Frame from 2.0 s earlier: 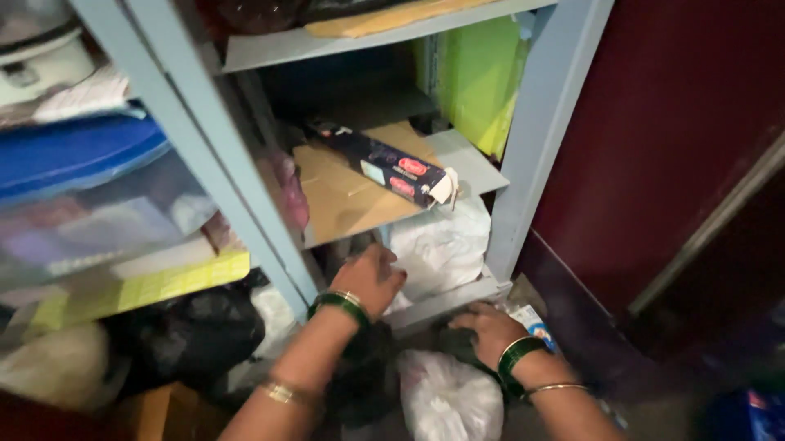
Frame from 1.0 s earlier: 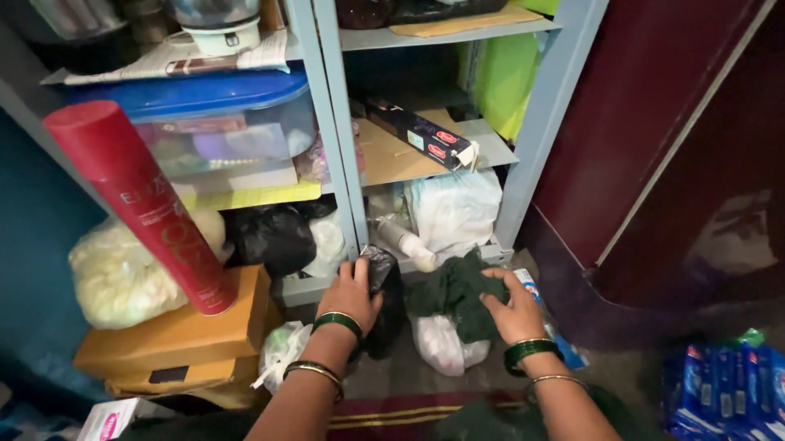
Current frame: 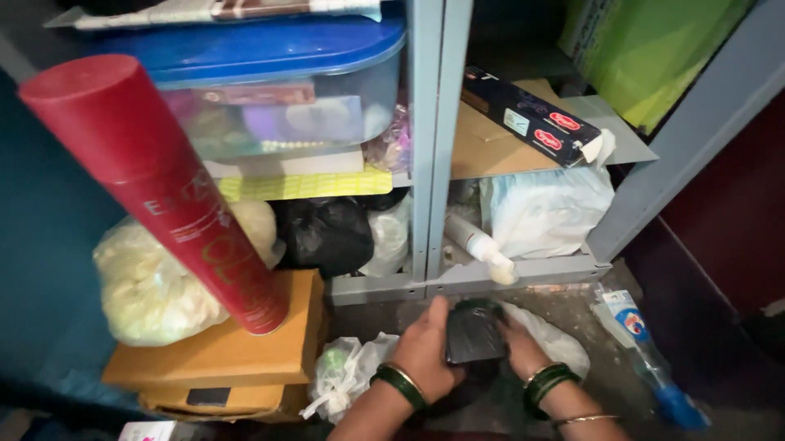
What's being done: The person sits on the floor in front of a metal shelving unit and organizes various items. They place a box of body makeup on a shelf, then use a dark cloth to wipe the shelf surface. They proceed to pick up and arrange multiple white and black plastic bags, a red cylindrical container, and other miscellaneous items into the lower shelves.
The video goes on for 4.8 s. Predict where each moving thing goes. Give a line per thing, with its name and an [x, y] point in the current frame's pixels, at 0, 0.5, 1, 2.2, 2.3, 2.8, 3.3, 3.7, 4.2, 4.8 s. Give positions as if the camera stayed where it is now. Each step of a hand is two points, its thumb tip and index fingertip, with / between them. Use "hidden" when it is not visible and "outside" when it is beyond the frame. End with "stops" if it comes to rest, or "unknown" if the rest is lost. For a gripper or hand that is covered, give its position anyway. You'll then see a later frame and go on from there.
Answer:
black plastic-wrapped package: [475, 337] [428, 317] [436, 324] [489, 401] [488, 400] [471, 342] [464, 337] [460, 335] [458, 303] [454, 283]
dark green cloth: [566, 342] [506, 284] [500, 346] [456, 331] [444, 338] [539, 320] stops
small white bottle: [470, 238] [470, 238] [470, 238] [470, 238] [470, 238] [470, 238] [470, 238] [496, 237] [545, 284] [533, 295]
small cream round cap: [502, 272] [502, 272] [502, 272] [502, 272] [502, 272] [502, 272] [500, 271] [534, 225] [556, 245] [530, 266]
left hand: [464, 362]/[451, 310] [435, 309]/[400, 276] [428, 312]/[387, 267] [486, 419]/[530, 404] [468, 417]/[516, 398] [442, 351]/[472, 305] [440, 351]/[468, 308] [436, 353]/[466, 305] [447, 332]/[445, 268] [444, 313]/[432, 250]
right hand: [487, 316]/[476, 304] [506, 284]/[506, 261] [494, 367]/[505, 323] [485, 361]/[464, 343] [485, 369]/[464, 346] [512, 316]/[509, 281] [497, 284]/[497, 255] [527, 238]/[535, 217] [542, 253]/[554, 227] [524, 303]/[531, 277]

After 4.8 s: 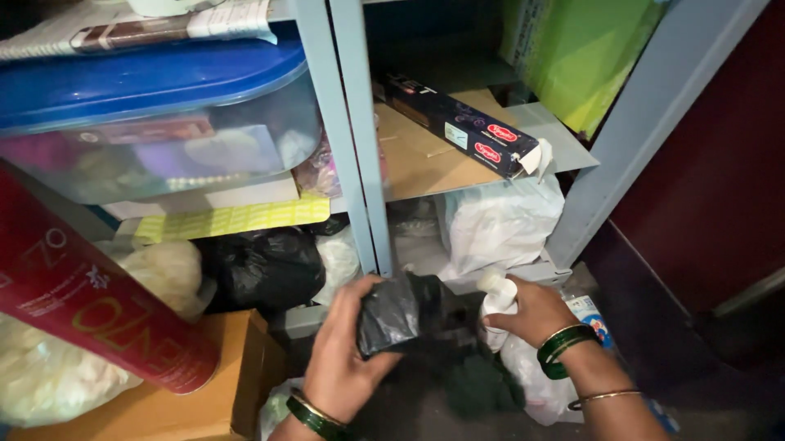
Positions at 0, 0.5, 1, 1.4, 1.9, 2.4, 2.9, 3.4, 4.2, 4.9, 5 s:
black plastic-wrapped package: [402, 316] [404, 341] [408, 338] [402, 326] [407, 323] hidden hidden hidden hidden hidden hidden
small white bottle: [497, 312] [492, 297] [469, 264] [456, 262] [445, 251] hidden hidden hidden hidden hidden hidden
small cream round cap: [492, 282] [497, 270] [470, 257] [451, 258] [435, 247] hidden hidden hidden hidden hidden hidden
left hand: [395, 349]/[375, 283] [394, 366]/[399, 301] [415, 341]/[398, 288] [413, 341]/[395, 291] [415, 332]/[406, 277] [436, 294]/[416, 234] [434, 290]/[418, 236] [440, 285]/[420, 233] [442, 285]/[424, 225] [438, 284]/[430, 232] [437, 285]/[431, 235]
right hand: [488, 323]/[495, 292] [489, 306]/[510, 254] [467, 280]/[475, 242] [452, 275]/[464, 242] [442, 264]/[452, 235] [416, 206]/[421, 199] [406, 209]/[411, 206] [408, 220]/[412, 216] [404, 217]/[407, 211] [400, 212]/[402, 208] [399, 213]/[400, 210]

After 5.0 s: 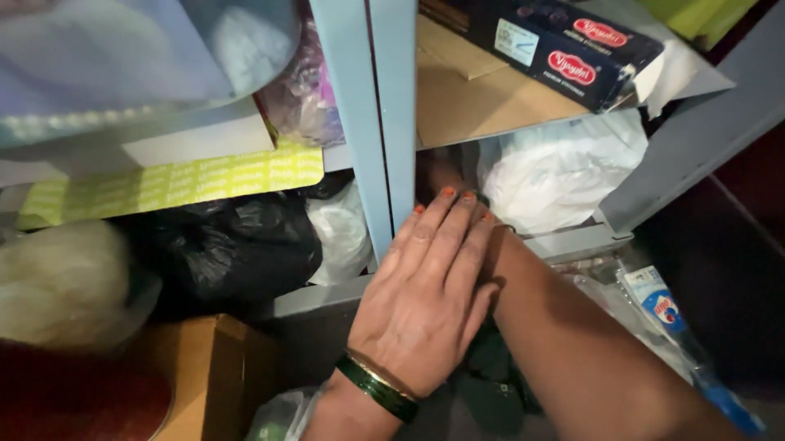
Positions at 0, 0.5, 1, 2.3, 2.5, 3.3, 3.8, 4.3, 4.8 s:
black plastic-wrapped package: hidden [418, 339] [418, 339] [405, 344] [402, 347] [417, 308] [415, 312] [424, 316] [401, 320]
dark green cloth: [493, 374] [493, 374] [493, 374] [493, 374] [493, 374] [493, 374] [493, 374] [486, 391] [462, 308]
left hand: [493, 287]/[487, 212] [404, 265]/[391, 220] [401, 337]/[376, 274] [414, 411]/[389, 328] [415, 418]/[394, 327] [402, 358]/[390, 282] [420, 374]/[396, 282] [402, 355]/[396, 294] [417, 372]/[389, 289]
right hand: [411, 164]/[411, 159] [466, 199]/[480, 139] [480, 351]/[468, 255] [432, 408]/[416, 324] [429, 410]/[414, 324] [439, 375]/[427, 278] [439, 379]/[423, 285] [486, 405]/[467, 333] [483, 343]/[492, 284]

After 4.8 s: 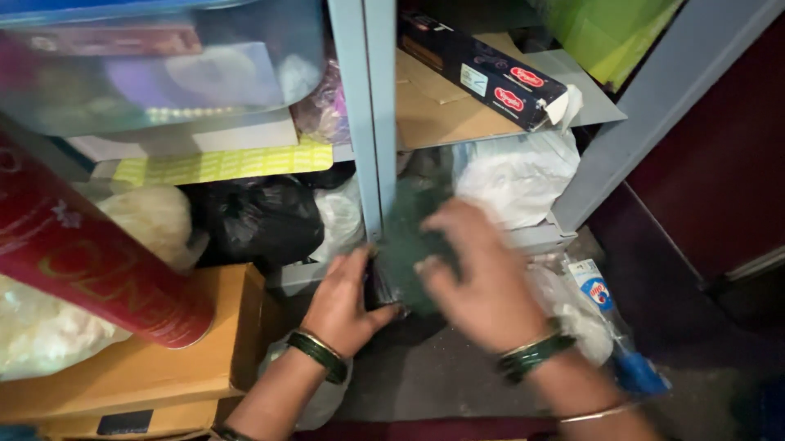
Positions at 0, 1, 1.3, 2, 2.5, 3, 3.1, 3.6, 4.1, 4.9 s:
black plastic-wrapped package: [383, 288] [373, 326] [395, 322] [375, 324] [391, 312] [388, 317] [388, 316] [388, 315] [380, 303] [396, 303]
dark green cloth: [417, 239] [402, 300] [443, 290] [387, 287] [436, 266] [461, 310] [444, 282] [458, 314] [480, 341] [480, 341]
left hand: [391, 312]/[371, 247] [360, 338]/[352, 270] [365, 326]/[344, 276] [373, 320]/[345, 259] [373, 281]/[342, 263] [346, 275]/[324, 268] [346, 271]/[323, 264] [345, 277]/[323, 266] [352, 258]/[332, 253] [404, 319]/[391, 246]
right hand: [432, 267]/[437, 223] [417, 319]/[402, 277] [461, 296]/[452, 262] [422, 314]/[402, 262] [462, 286]/[448, 242] [468, 316]/[464, 272] [467, 303]/[458, 259] [482, 334]/[462, 300] [406, 345]/[405, 270] [440, 363]/[434, 290]

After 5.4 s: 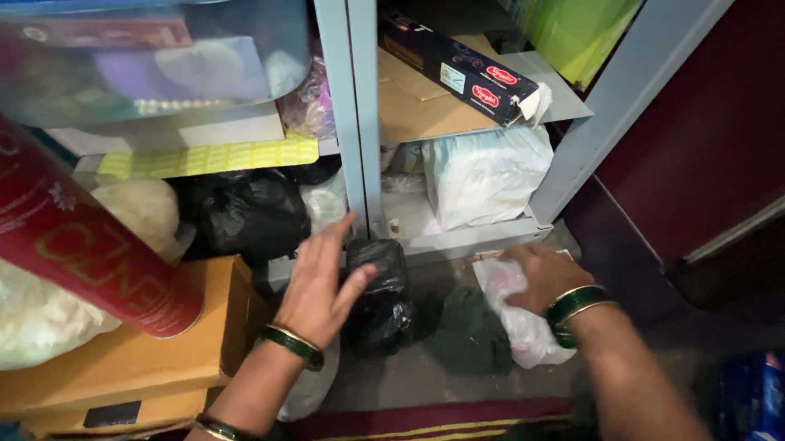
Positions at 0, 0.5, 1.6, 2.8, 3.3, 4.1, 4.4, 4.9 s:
white plastic bag with pinkish contents: [525, 310] [537, 282] [483, 273] hidden hidden [439, 182] [443, 182] [450, 183]
left hand: [371, 267]/[348, 212] [394, 279]/[385, 236] [400, 281]/[395, 245] [386, 269]/[382, 213] [385, 268]/[379, 226] [410, 208]/[407, 188] [416, 164]/[416, 164] [383, 146]/[377, 143]
right hand: [508, 301]/[507, 259] [559, 269]/[557, 247] [494, 271]/[508, 235] [434, 117]/[434, 110] [375, 132]/[381, 112] [391, 103]/[396, 87] [410, 105]/[415, 91] [413, 141]/[412, 124]

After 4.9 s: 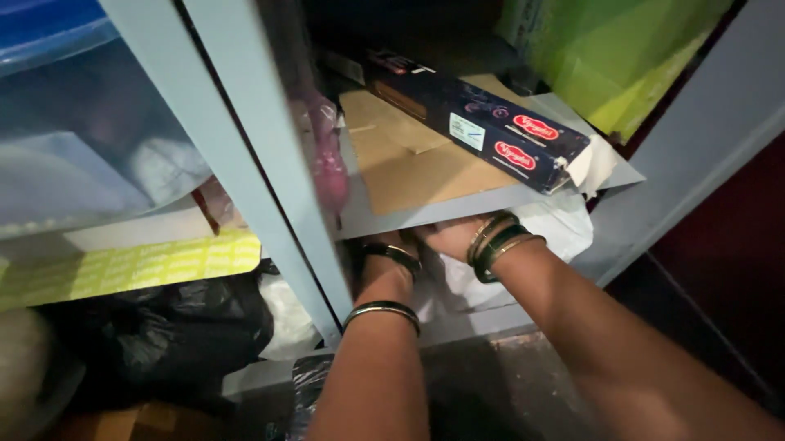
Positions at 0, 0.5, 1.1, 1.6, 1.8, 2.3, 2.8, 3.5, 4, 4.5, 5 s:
black plastic-wrapped package: [312, 392] [312, 392] [312, 392] [312, 392] [312, 392] [312, 392] [312, 392] [312, 392] outside outside outside
dark green cloth: hidden hidden hidden hidden hidden hidden [442, 438] [479, 376] [389, 386] [453, 409] hidden
white plastic bag with pinkish contents: [460, 276] [461, 296] [468, 286] [464, 289] [460, 292] hidden hidden hidden hidden hidden hidden
left hand: [377, 206]/[371, 201] [397, 208]/[387, 202] [392, 214]/[380, 204] [399, 225]/[389, 214] [402, 229]/[386, 221] [441, 274]/[437, 269] outside outside outside/[344, 383] outside/[336, 385] outside/[372, 383]
right hand: [410, 214]/[408, 191] [421, 223]/[424, 208] [405, 196]/[404, 182] [417, 218]/[417, 206] [428, 226]/[429, 215] [484, 335]/[458, 284] outside/[443, 439] [484, 435]/[519, 395] outside/[413, 387] outside/[464, 408] outside/[425, 380]

